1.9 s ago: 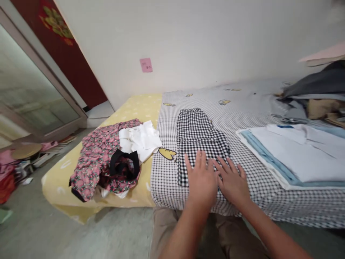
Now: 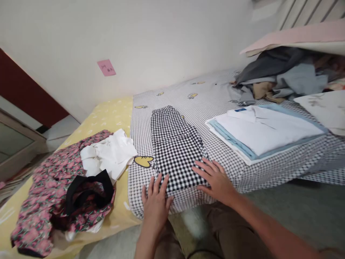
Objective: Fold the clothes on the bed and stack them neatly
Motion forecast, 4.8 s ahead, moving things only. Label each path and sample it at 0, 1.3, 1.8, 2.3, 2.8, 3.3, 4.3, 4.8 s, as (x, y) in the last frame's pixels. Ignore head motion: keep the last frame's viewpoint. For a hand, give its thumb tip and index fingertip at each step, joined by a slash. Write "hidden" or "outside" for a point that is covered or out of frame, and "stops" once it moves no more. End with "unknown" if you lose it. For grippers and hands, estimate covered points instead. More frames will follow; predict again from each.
black-and-white checkered pants: (175, 147) (177, 144) (185, 178) (182, 164) (181, 154) stops
left hand: (166, 194)/(168, 176) (155, 174)/(167, 163) (167, 217)/(176, 214) unknown
right hand: (196, 184)/(191, 168) (195, 166)/(191, 154) (221, 195)/(220, 198) unknown

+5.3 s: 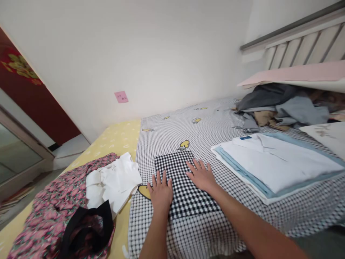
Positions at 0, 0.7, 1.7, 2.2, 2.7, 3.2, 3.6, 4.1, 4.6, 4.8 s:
black-and-white checkered pants: (184, 184) (184, 184) (184, 184) (184, 184) (184, 184) (184, 184) (187, 183) (189, 187) (251, 250) (251, 245)
left hand: (170, 179)/(164, 172) (165, 198)/(158, 187) (166, 201)/(158, 190) (165, 201)/(158, 190) (165, 202)/(158, 191) (165, 201)/(158, 190) (159, 204)/(157, 193) (156, 224)/(162, 216) (171, 244)/(199, 232) (198, 241)/(197, 224)
right hand: (186, 171)/(188, 162) (213, 201)/(208, 187) unknown

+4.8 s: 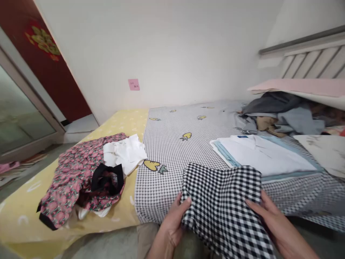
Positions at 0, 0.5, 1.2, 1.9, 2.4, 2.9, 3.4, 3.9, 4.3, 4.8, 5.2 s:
black-and-white checkered pants: (225, 207) (185, 156) (186, 165) (184, 168) stops
left hand: (187, 197)/(187, 192) (166, 170)/(164, 165) (163, 174)/(161, 177) (163, 172)/(160, 158) (169, 166)/(164, 158) (169, 165)/(164, 158) (169, 164)/(163, 157) (168, 165)/(162, 158) (168, 165)/(163, 157) (176, 168)/(174, 160) (188, 184)/(183, 171)
right hand: (243, 193)/(246, 185) (212, 148)/(215, 139) (210, 165)/(206, 157) (188, 166)/(187, 160) (187, 164)/(187, 158) (187, 149)/(188, 145) (204, 169)/(199, 161) (183, 167)/(181, 159) (180, 160)/(180, 154) (193, 169)/(193, 162) (194, 170)/(194, 163)

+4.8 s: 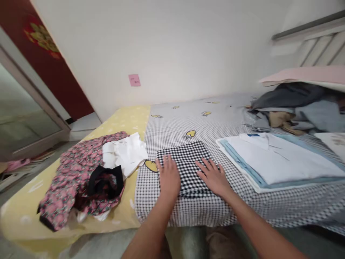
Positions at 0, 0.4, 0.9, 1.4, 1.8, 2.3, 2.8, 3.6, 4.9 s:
left hand: (179, 170)/(177, 161) (193, 188)/(187, 173) (168, 184)/(162, 171) (163, 164)/(158, 154) (166, 163)/(163, 156) stops

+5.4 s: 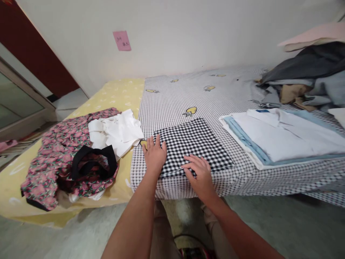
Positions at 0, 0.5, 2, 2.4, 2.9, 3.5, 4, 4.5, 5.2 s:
left hand: (163, 143)/(157, 135) (164, 142)/(157, 135) (160, 158)/(157, 148) (160, 173)/(158, 159) (157, 160)/(158, 156) (160, 158)/(156, 154) (161, 165)/(153, 156) (163, 168)/(160, 163) (161, 167)/(161, 165)
right hand: (186, 167)/(181, 168) (190, 166)/(182, 168) (223, 168)/(221, 158) (226, 177)/(225, 176) (208, 172)/(206, 164) (199, 179)/(197, 178) (173, 154)/(173, 151) (178, 147)/(178, 146) (173, 160)/(171, 149)

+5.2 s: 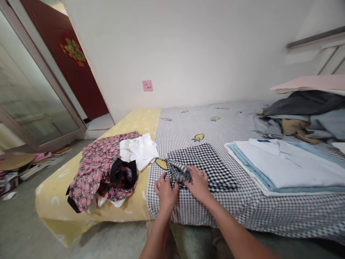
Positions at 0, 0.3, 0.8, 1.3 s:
right hand: (185, 178)/(183, 168) (181, 188)/(177, 171) (181, 195)/(175, 177) (198, 200)/(192, 197)

